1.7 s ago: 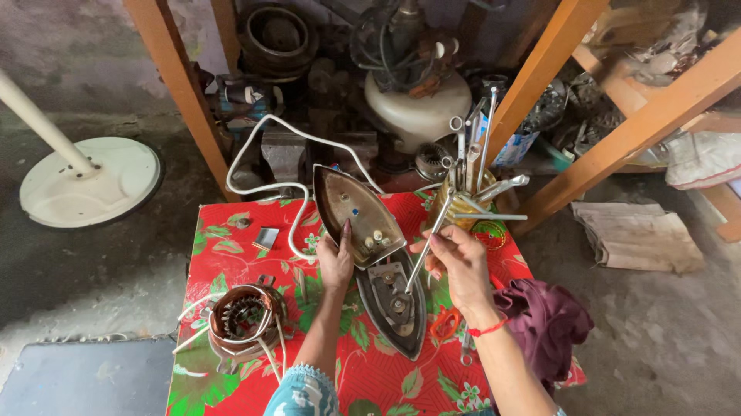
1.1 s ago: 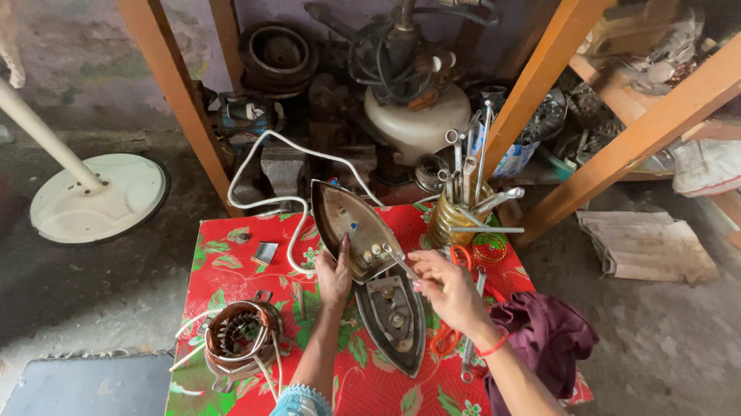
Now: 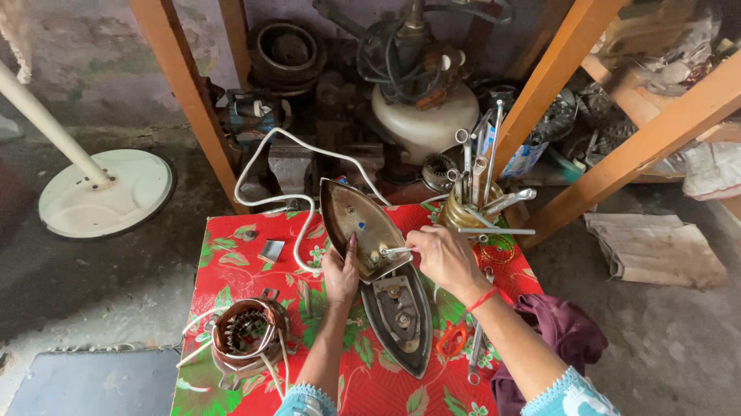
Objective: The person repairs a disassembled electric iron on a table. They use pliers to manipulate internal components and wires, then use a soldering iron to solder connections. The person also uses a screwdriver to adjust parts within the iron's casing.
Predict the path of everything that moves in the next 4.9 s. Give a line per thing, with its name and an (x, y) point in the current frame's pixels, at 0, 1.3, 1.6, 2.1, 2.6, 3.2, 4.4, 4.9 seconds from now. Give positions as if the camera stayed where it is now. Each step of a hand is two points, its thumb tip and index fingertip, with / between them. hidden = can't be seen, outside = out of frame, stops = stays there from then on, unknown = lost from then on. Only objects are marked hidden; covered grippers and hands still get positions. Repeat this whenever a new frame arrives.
small silver wrench: (408, 250) (405, 266) (407, 272) (408, 264) (404, 257) (405, 258) (432, 267) (424, 279)
left hand: (352, 239)/(357, 241) (352, 240)/(356, 248) (360, 251)/(361, 244) (366, 268)/(364, 246) (365, 271)/(366, 251) (363, 269)/(365, 254) (354, 250)/(359, 247) (354, 251)/(360, 248)
right hand: (419, 245)/(412, 246) (420, 273)/(420, 271) (412, 275)/(417, 281) (422, 263)/(424, 264) (415, 251)/(419, 253) (412, 251)/(424, 252) (435, 275)/(437, 278) (425, 277)/(428, 275)

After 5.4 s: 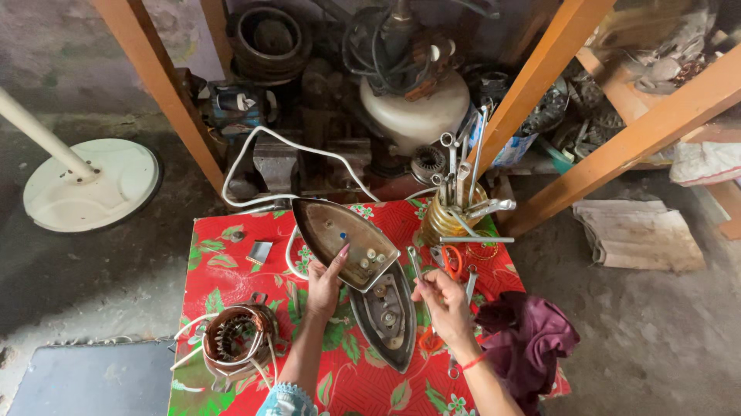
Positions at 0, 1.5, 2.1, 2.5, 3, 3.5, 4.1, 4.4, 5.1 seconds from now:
small silver wrench: (421, 275) (384, 259) (378, 254) (383, 259) (387, 269) (389, 261) (375, 251) (379, 253) (387, 261)
left hand: (343, 255)/(349, 248) (339, 250)/(328, 259) (329, 245)/(340, 256) (321, 238)/(329, 268) (324, 237)/(338, 255) (329, 235)/(336, 257) (333, 239)/(335, 253) stops
right hand: (419, 283)/(417, 286) (391, 254)/(391, 254) (377, 245)/(382, 237) (382, 249)/(393, 244) (393, 260)/(408, 260) (399, 260)/(417, 253) (376, 247)/(378, 238) (383, 241)/(387, 234) (393, 250)/(400, 244)

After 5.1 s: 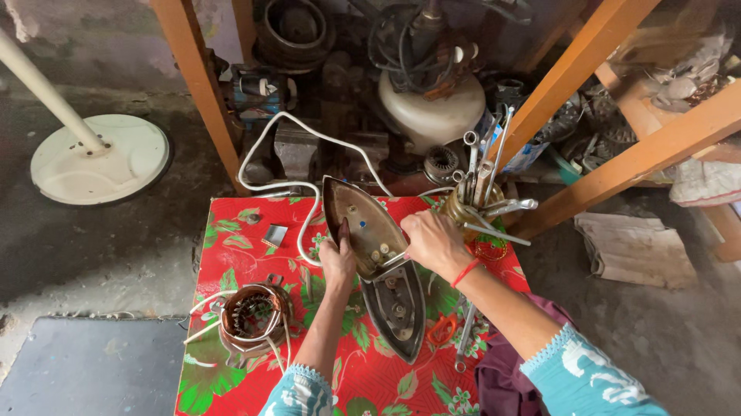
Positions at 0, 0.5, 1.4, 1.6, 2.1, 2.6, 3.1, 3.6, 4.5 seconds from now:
small silver wrench: (403, 255) (402, 264) (415, 251) (410, 252) (398, 248) (392, 237) (395, 239) (396, 239) (399, 234)
left hand: (344, 231)/(343, 245) (341, 228)/(348, 243) (343, 224)/(341, 246) (344, 220)/(347, 241) (352, 216)/(339, 240) (349, 216)/(339, 237) (347, 225)/(340, 237) (345, 225)/(339, 234) (348, 217)/(341, 229)
right hand: (409, 245)/(417, 239) (410, 254)/(422, 253) (428, 243)/(438, 244) (418, 240)/(423, 240) (406, 228)/(405, 236) (391, 213)/(397, 220) (397, 208)/(404, 214) (403, 224)/(403, 214) (407, 211)/(407, 216)

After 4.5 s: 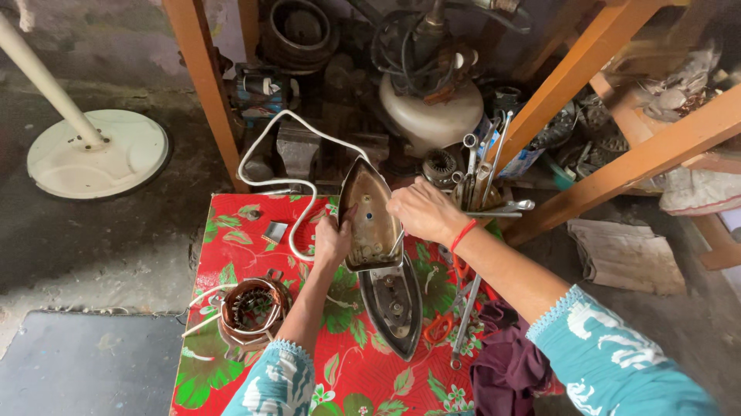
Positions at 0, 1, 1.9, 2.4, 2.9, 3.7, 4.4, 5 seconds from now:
metal iron cover with blue handle: (370, 218) (377, 223) (378, 224) (377, 226) (375, 224) (379, 223) (377, 212) (396, 225)
small silver wrench: (401, 235) (386, 238) (384, 239) (382, 240) (382, 241) (452, 260) (472, 291) (476, 292)
left hand: (349, 217)/(341, 229) (361, 212)/(347, 228) (359, 216)/(347, 226) (358, 218)/(348, 226) (354, 218)/(348, 224) (376, 235)/(365, 234) (364, 214)/(359, 211) (384, 234)/(381, 221)
right hand: (409, 212)/(409, 217) (389, 228)/(387, 213) (385, 227)/(381, 216) (386, 224)/(380, 220) (385, 217)/(377, 218) (458, 277)/(459, 264) (436, 288)/(438, 278) (437, 282)/(439, 276)

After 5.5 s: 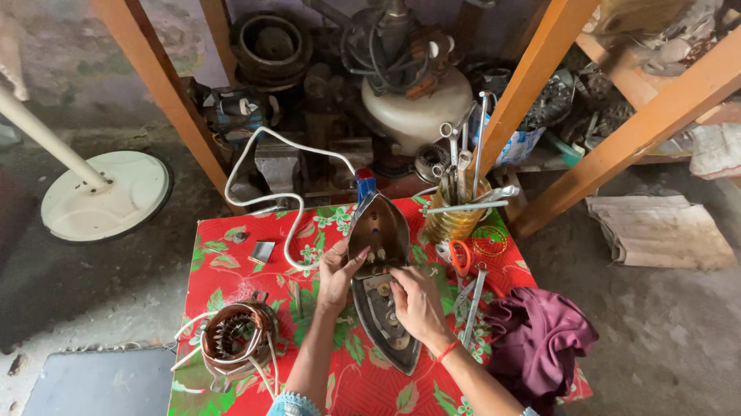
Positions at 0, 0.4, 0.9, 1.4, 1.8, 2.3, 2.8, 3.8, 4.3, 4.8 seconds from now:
left hand: (366, 254)/(365, 239) (362, 251)/(362, 241) (360, 268)/(361, 248) (359, 272)/(358, 233) (357, 274)/(360, 235) (357, 270)/(357, 237) (358, 271)/(360, 236) (356, 273)/(360, 241) (360, 277)/(361, 243) (360, 279)/(363, 243)
right hand: (395, 284)/(392, 270) (395, 283)/(388, 265) (397, 286)/(388, 264) (397, 289)/(388, 264) (397, 286)/(389, 264) (391, 267)/(395, 256) stops

